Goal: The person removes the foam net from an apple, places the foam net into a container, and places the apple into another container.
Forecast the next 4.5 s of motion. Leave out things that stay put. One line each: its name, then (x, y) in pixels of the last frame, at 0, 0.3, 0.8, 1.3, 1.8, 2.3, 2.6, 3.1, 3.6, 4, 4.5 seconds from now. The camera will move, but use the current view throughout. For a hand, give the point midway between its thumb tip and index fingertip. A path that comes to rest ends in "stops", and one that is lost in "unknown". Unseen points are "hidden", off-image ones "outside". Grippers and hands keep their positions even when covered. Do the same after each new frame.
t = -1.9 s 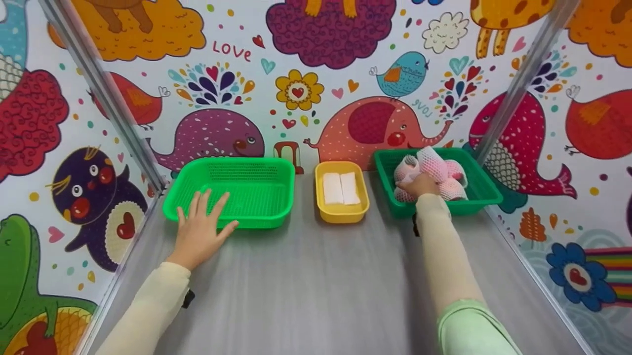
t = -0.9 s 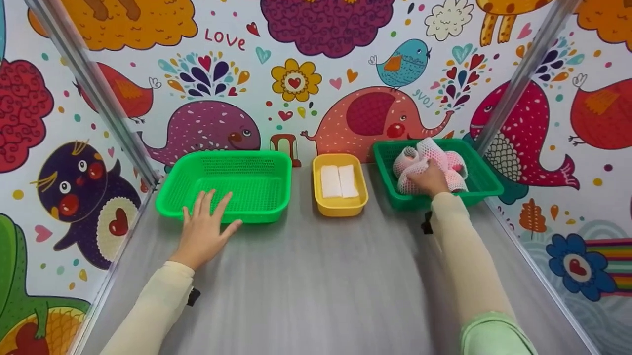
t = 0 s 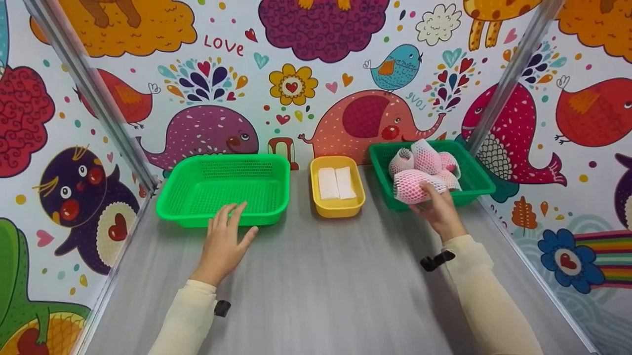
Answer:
red apple: (411, 186) (394, 194) (357, 219) (339, 239) (331, 250) (333, 250) (331, 250) (328, 248) (321, 246) stops
white foam net: (417, 186) (400, 194) (363, 218) (344, 238) (336, 248) (337, 249) (336, 250) (339, 249) (346, 248) (355, 234) (359, 205)
left hand: (252, 220) (267, 233) (305, 250) (322, 251) (317, 252) (320, 253) stops
right hand: (425, 185) (407, 192) (370, 213) (351, 234) (343, 243) (341, 241) (337, 246) (340, 247) (351, 247) (367, 231) (372, 208)

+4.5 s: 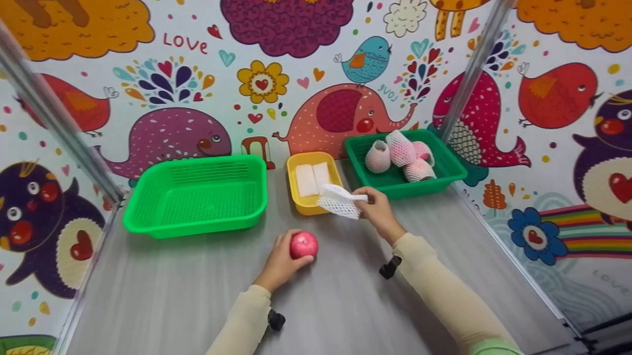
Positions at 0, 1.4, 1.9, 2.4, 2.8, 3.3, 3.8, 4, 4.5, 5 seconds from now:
red apple: (303, 246) (306, 246) (305, 245) (305, 245) (305, 245) (305, 245) (305, 245) (306, 245) (303, 230) (196, 191)
white foam net: (340, 201) (324, 177) (321, 184) stops
right hand: (352, 203) (326, 185) (316, 200) (311, 206) stops

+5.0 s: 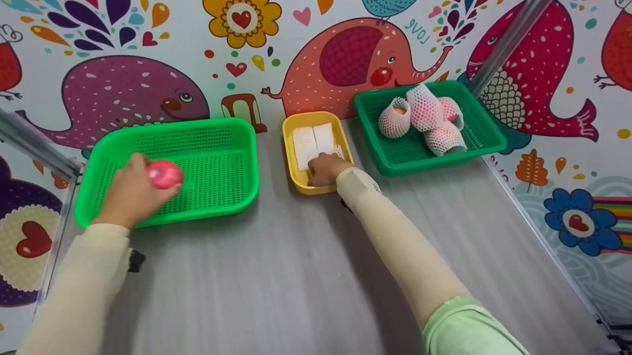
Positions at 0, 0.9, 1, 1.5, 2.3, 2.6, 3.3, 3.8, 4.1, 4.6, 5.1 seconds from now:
red apple: (164, 177) (140, 196) (140, 197) (132, 201) stops
red-yellow apple: (426, 110) (426, 110) (426, 110) (426, 110) (428, 110) (427, 111) (425, 113) (414, 116) (400, 121) (408, 125) (401, 137)
white foam net: (425, 107) (425, 107) (425, 107) (425, 107) (426, 107) (426, 108) (423, 111) (416, 113) (398, 121) (409, 125) (404, 136)
left hand: (167, 180) (136, 197) (135, 194) (164, 245) (176, 287) (178, 290) (177, 293) (181, 293) (179, 296) (194, 293) (226, 249)
right hand: (311, 186) (312, 183) (312, 183) (339, 140) (388, 128) (395, 126) (391, 131) (387, 131) (391, 128) (409, 123) (409, 130)

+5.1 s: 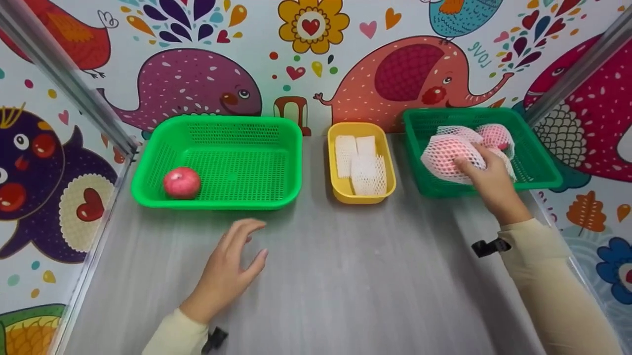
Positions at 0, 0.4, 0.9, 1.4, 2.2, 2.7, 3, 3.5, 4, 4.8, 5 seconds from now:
red-yellow apple: (449, 158) (442, 163) (380, 220) (359, 242) (356, 242) (359, 245) (359, 246) (357, 246) (355, 244) stops
white foam net: (452, 158) (445, 163) (382, 220) (362, 241) (364, 243) (369, 245) (368, 247) (368, 247) (372, 246) (412, 212) (410, 198)
left hand: (265, 243) (311, 212) (350, 236) (347, 239) (346, 245) (351, 245) stops
right hand: (461, 152) (450, 158) (384, 212) (359, 235) (363, 236) (373, 239) (371, 239) (374, 243) (381, 242) (428, 228) (423, 216)

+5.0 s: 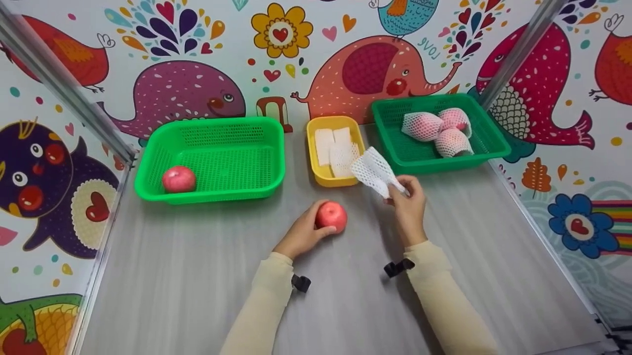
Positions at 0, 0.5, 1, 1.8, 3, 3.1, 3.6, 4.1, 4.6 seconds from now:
red-yellow apple: (331, 217) (331, 218) (330, 217) (316, 210) (226, 155) (223, 159) (211, 174) stops
white foam net: (376, 172) (349, 149) (335, 158) stops
left hand: (333, 219) (332, 219) (331, 219) (321, 213) (230, 152) (229, 157) (217, 175) stops
right hand: (391, 188) (356, 167) (322, 183) (320, 186) stops

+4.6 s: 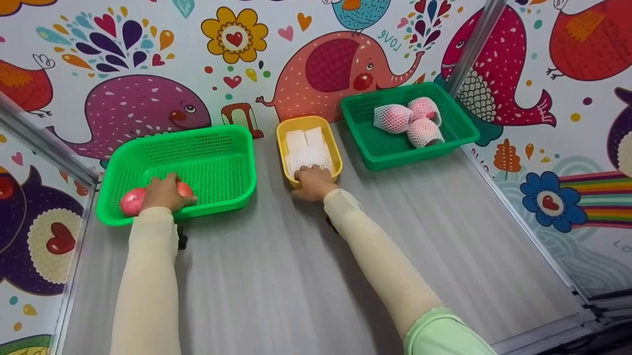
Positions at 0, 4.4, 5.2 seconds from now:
left hand: (187, 194) (233, 267) (228, 272)
right hand: (294, 194) outside (417, 108)

